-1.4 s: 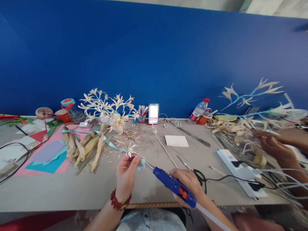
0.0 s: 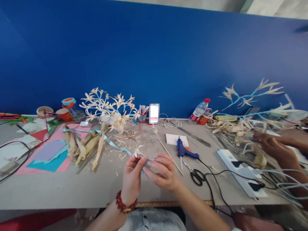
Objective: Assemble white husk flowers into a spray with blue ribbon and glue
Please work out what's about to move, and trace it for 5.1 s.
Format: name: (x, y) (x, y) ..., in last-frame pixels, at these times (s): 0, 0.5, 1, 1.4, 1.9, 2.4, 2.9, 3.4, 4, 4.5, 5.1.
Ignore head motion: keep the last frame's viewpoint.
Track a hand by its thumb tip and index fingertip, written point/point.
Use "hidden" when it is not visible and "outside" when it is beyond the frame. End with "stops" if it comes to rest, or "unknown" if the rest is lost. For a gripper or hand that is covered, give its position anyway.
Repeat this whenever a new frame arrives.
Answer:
white husk flower with stem: (137, 152) (140, 154) (142, 159) (140, 162) (139, 162) (136, 156) (136, 150) (138, 153) (138, 159) (138, 164) (136, 170)
left hand: (146, 158)/(142, 158) (147, 160)/(146, 161) (147, 164)/(148, 167) (148, 166)/(149, 168) (148, 166)/(148, 168) (145, 162)/(145, 163) (144, 157)/(141, 159) (146, 159)/(144, 161) (145, 164)/(145, 165) (145, 167)/(148, 167) (145, 170)/(147, 173)
right hand: (148, 167)/(145, 172) (153, 171)/(150, 172) (158, 165)/(159, 165) (152, 166)/(155, 165) (148, 168)/(153, 172) (147, 168)/(150, 174) (154, 166)/(153, 163) (152, 168)/(149, 169) (154, 171)/(154, 172) (153, 172)/(155, 172) (152, 175)/(150, 171)

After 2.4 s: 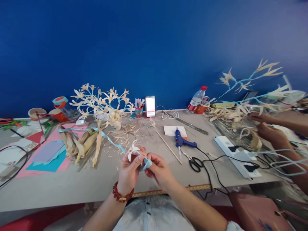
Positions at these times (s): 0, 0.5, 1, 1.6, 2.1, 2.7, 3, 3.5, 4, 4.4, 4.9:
white husk flower with stem: (133, 150) (133, 145) (135, 147) (135, 153) (135, 158) (133, 164) (132, 162) (131, 165) (129, 167) stops
left hand: (142, 155)/(142, 157) (141, 151)/(139, 153) (143, 153)/(141, 155) (142, 157)/(142, 158) (143, 160)/(145, 160) (142, 164)/(145, 166) (142, 163)/(144, 167) (141, 166)/(141, 171) (140, 168)/(141, 173) stops
right hand: (145, 161)/(149, 166) (152, 158)/(150, 155) (149, 161)/(147, 162) (152, 163)/(151, 165) (151, 165)/(152, 165) (150, 167)/(147, 164) (150, 169)/(147, 164) (148, 171)/(146, 165) (147, 175)/(143, 171) (146, 176)/(143, 175) (147, 179)/(142, 172)

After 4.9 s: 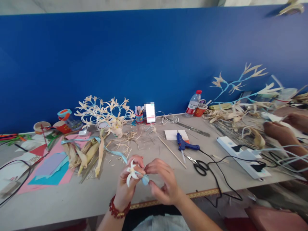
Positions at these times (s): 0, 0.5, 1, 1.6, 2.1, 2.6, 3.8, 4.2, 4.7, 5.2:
white husk flower with stem: (132, 172) (136, 171) (139, 168) (138, 162) (148, 156) (145, 158) (141, 156) (141, 156) (149, 162) (152, 171)
light blue ribbon: (119, 153) (118, 155) (119, 156) (118, 156) (120, 156) (120, 156) (118, 157) (119, 158) (123, 160) (124, 164)
black-handled scissors: (196, 164) (196, 164) (196, 164) (196, 164) (196, 164) (196, 164) (199, 168) (209, 177) (170, 196) (168, 199)
left hand: (142, 172)/(144, 177) (143, 174)/(146, 177) (145, 173)/(147, 175) (145, 167)/(146, 166) (151, 167)/(152, 163) (151, 167)/(149, 169) (145, 166)/(144, 167) (146, 165)/(144, 168) (155, 170)/(152, 173) (158, 181)/(155, 183)
right hand: (151, 182)/(145, 174) (148, 177)/(150, 181) (150, 175)/(151, 180) (150, 175)/(151, 178) (154, 167)/(154, 172) (153, 169)/(154, 173) (209, 175)/(205, 171) (211, 183)/(214, 183) (170, 199)/(175, 204) (166, 198)/(173, 207)

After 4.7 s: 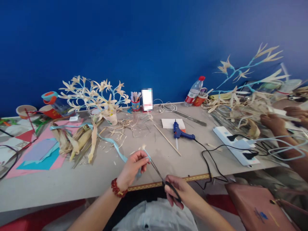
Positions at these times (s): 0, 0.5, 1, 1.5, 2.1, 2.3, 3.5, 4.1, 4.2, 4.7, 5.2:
white husk flower with stem: (144, 150) (147, 158) (146, 159) (146, 159) (146, 153) (144, 148) (143, 152) (145, 155) (145, 155) (144, 153) (148, 139)
light blue ribbon: (116, 147) (118, 151) (118, 151) (118, 152) (117, 149) (115, 147) (116, 143) (99, 142) (99, 140) (89, 138) (89, 138)
black-handled scissors: (164, 182) (161, 183) (161, 182) (160, 182) (156, 172) (153, 165) (151, 154) (170, 153) (170, 153) (164, 157) (166, 157)
left hand: (150, 158)/(147, 160) (153, 168)/(149, 170) (152, 169)/(149, 170) (152, 168)/(149, 170) (151, 160)/(147, 162) (148, 154)/(145, 157) (141, 144)/(139, 147) (93, 131)/(93, 129) (102, 135)/(103, 130) (149, 152)/(148, 149) (139, 140)/(140, 139)
right hand: (163, 185)/(168, 189) (159, 184)/(165, 191) (159, 181)/(164, 191) (160, 183)/(166, 191) (154, 173)/(160, 180) (151, 166)/(157, 173) (146, 155)/(153, 160) (171, 158)/(175, 155) (172, 158)/(175, 156) (171, 163)/(171, 157) (150, 150)/(149, 154)

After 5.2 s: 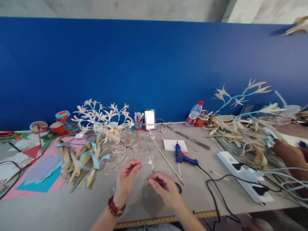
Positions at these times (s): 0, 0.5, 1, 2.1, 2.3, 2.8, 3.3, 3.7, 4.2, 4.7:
white husk flower with stem: (150, 162) (151, 163) (144, 167) (170, 164) (171, 162) (163, 165) (163, 163) (172, 164) (166, 163) (146, 169)
left hand: (140, 166)/(141, 164) (141, 173)/(140, 170) (134, 176)/(136, 178) (134, 151)/(136, 145) (124, 157)/(127, 155) (130, 154)/(130, 154) (130, 153)/(131, 154) (136, 144)/(137, 145) (135, 146)/(139, 141) (140, 151)/(144, 139)
right hand: (151, 178)/(150, 182) (145, 169)/(148, 172) (136, 173)/(140, 175) (170, 169)/(168, 165) (171, 166)/(169, 163) (162, 170)/(161, 173) (164, 169)/(163, 171) (172, 169)/(171, 170) (165, 169)/(166, 172) (146, 155)/(147, 155)

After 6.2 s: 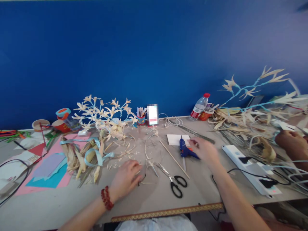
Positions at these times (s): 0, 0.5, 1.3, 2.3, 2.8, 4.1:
white husk flower with stem: (151, 166) (151, 166) (145, 173) (158, 152) (165, 151) (156, 146)
left hand: (139, 175)/(142, 170) (129, 163)/(130, 161) (142, 174)/(147, 168) (125, 149)/(131, 145) (133, 148)/(138, 148) (126, 154)/(131, 153)
right hand: (189, 143)/(190, 144) (156, 167)/(154, 161) (157, 167)/(155, 165) (161, 160)/(161, 162) (168, 158)/(168, 160) (157, 153)/(158, 154)

